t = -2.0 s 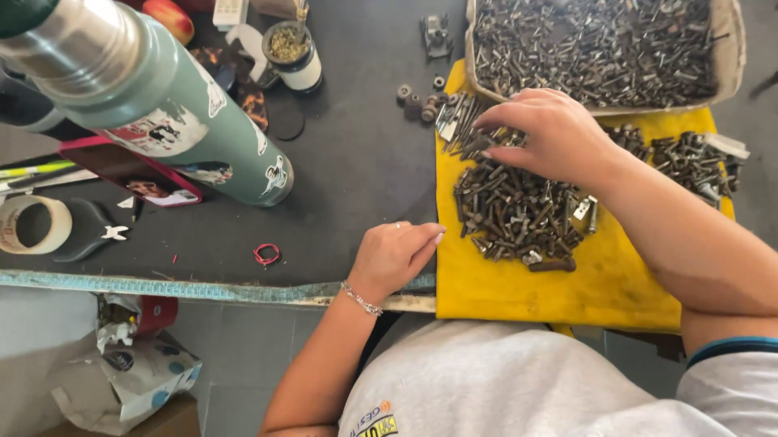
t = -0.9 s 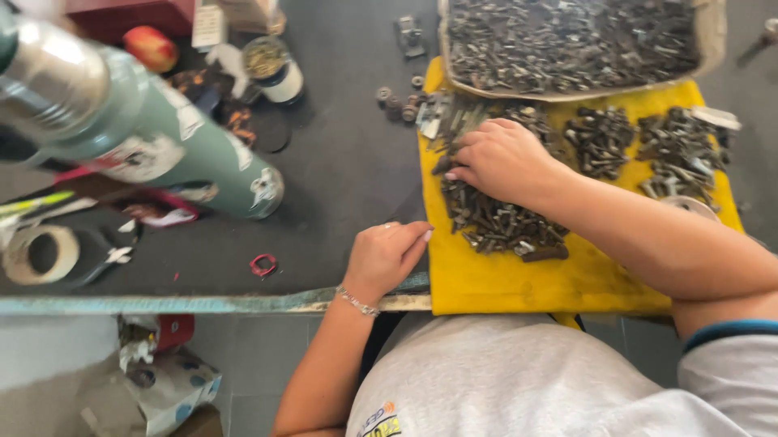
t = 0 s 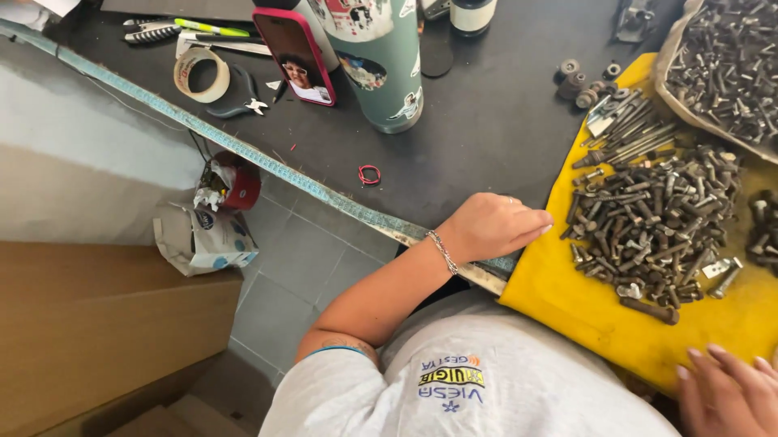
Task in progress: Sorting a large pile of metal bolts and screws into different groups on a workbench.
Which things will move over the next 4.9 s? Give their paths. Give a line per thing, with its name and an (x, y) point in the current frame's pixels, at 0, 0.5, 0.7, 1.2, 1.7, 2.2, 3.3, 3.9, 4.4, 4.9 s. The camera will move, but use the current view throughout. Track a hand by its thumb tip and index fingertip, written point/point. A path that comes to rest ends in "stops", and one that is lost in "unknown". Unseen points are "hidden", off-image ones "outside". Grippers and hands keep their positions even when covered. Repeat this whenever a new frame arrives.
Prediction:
left hand: (544, 227)/(541, 224) (539, 218)/(537, 216) (537, 219)/(534, 216) (539, 224)/(535, 221) (541, 228)/(537, 225) (542, 231)/(530, 230) (539, 230)/(533, 228) (542, 232)/(530, 232) (543, 238)/(544, 231) (549, 239)/(554, 233)
right hand: (688, 362)/(696, 352) (685, 363)/(680, 349) (682, 361)/(675, 350) (683, 360)/(678, 350) (694, 361)/(685, 354) (688, 359)/(681, 352) (689, 358)/(682, 353) (690, 359)/(684, 354) (696, 366)/(683, 356) (705, 375)/(699, 365)

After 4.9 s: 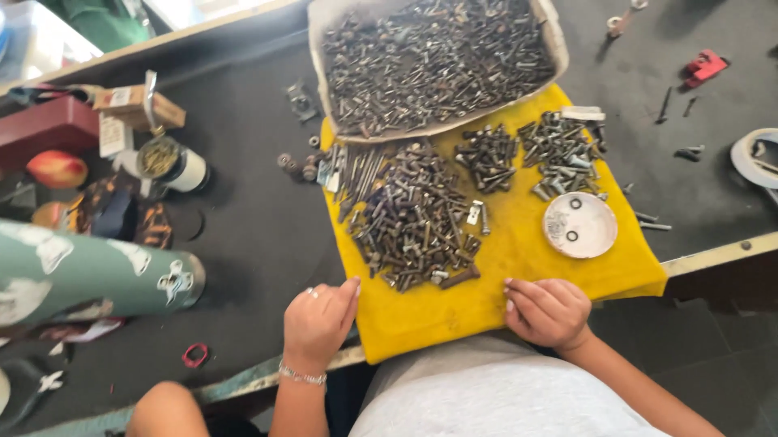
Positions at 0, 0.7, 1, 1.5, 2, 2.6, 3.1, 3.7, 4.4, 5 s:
left hand: (356, 289)/(355, 282) (383, 295)/(385, 286) (386, 299)/(385, 293) (384, 295)/(386, 287) (385, 288)/(385, 281) (335, 165)/(332, 148) (321, 168)/(326, 157) (361, 186)/(354, 141) (366, 185)/(355, 140) (371, 169)/(355, 136)
right hand: (509, 301)/(507, 294) (503, 297)/(502, 290) (500, 298)/(501, 291) (500, 296)/(500, 289) (507, 301)/(506, 298) (550, 203)/(553, 191) (540, 111)/(542, 76) (550, 100)/(538, 85) (547, 105)/(540, 87) (547, 119)/(542, 87)

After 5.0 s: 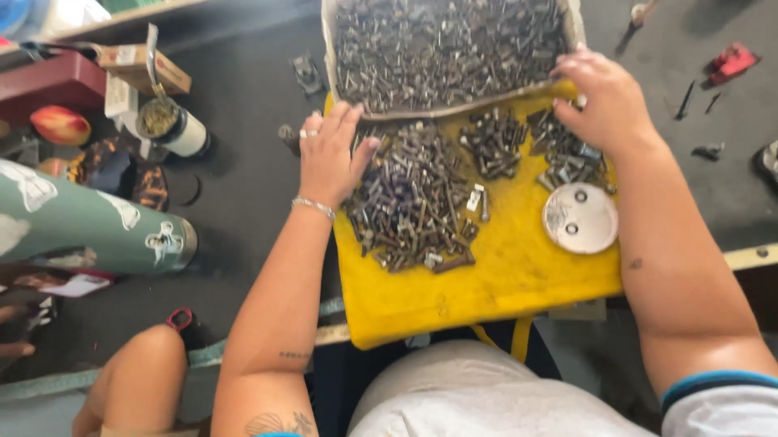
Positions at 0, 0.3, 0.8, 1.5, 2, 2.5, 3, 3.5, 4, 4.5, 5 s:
left hand: (374, 139)/(361, 107) (371, 136)/(362, 114) (375, 76)/(375, 65) (362, 78)/(370, 78) (370, 74)/(389, 52) (379, 74)/(388, 56) (382, 52)/(400, 50) (335, 41)/(350, 30) (370, 53)/(372, 32) (381, 43)/(391, 41) (368, 47)/(367, 44)
right hand: (560, 103)/(557, 68) (573, 97)/(561, 68) (544, 97)/(537, 78) (525, 101)/(523, 73) (527, 108)/(520, 76) (527, 109)/(522, 80) (526, 109)/(518, 83) stops

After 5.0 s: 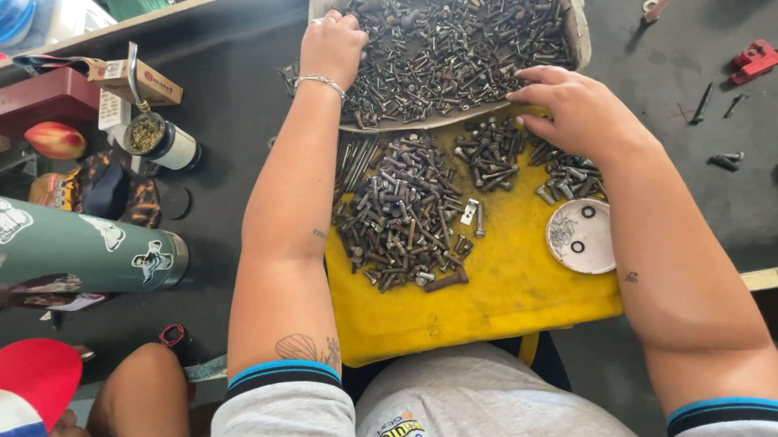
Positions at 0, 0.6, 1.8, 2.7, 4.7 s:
left hand: (359, 51)/(357, 48) (341, 41)/(349, 47) (382, 97)/(387, 89) (362, 95)/(368, 84) (357, 95)/(366, 82)
right hand: (523, 120)/(511, 97) (522, 120)/(511, 97) (520, 116)/(510, 93) (521, 113)/(507, 94) (507, 41)/(536, 40)

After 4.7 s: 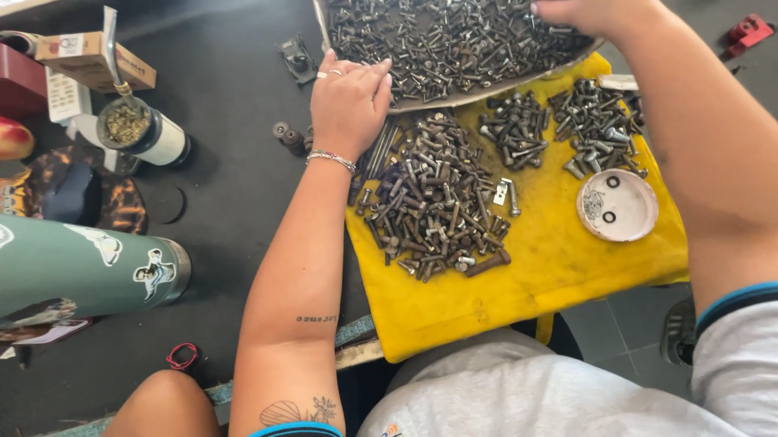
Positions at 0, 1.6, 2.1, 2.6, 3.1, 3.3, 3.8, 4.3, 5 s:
right hand: (537, 16)/(565, 16) (496, 246)/(487, 238) (525, 155)/(519, 139) unknown

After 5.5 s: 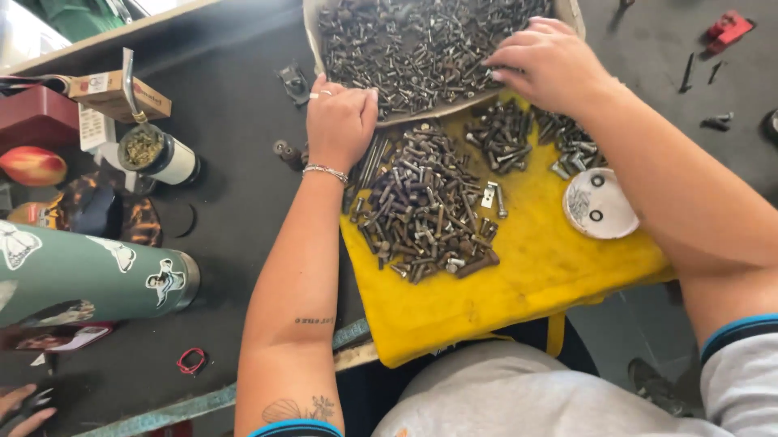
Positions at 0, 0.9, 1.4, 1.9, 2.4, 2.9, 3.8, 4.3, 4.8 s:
short dark bolt: hidden (476, 52) (459, 222) hidden hidden hidden hidden hidden hidden
right hand: (496, 72)/(491, 58) (479, 57)/(486, 50) (475, 243)/(462, 229) (546, 89)/(549, 53) (538, 79)/(541, 63) (539, 76)/(540, 64) stops

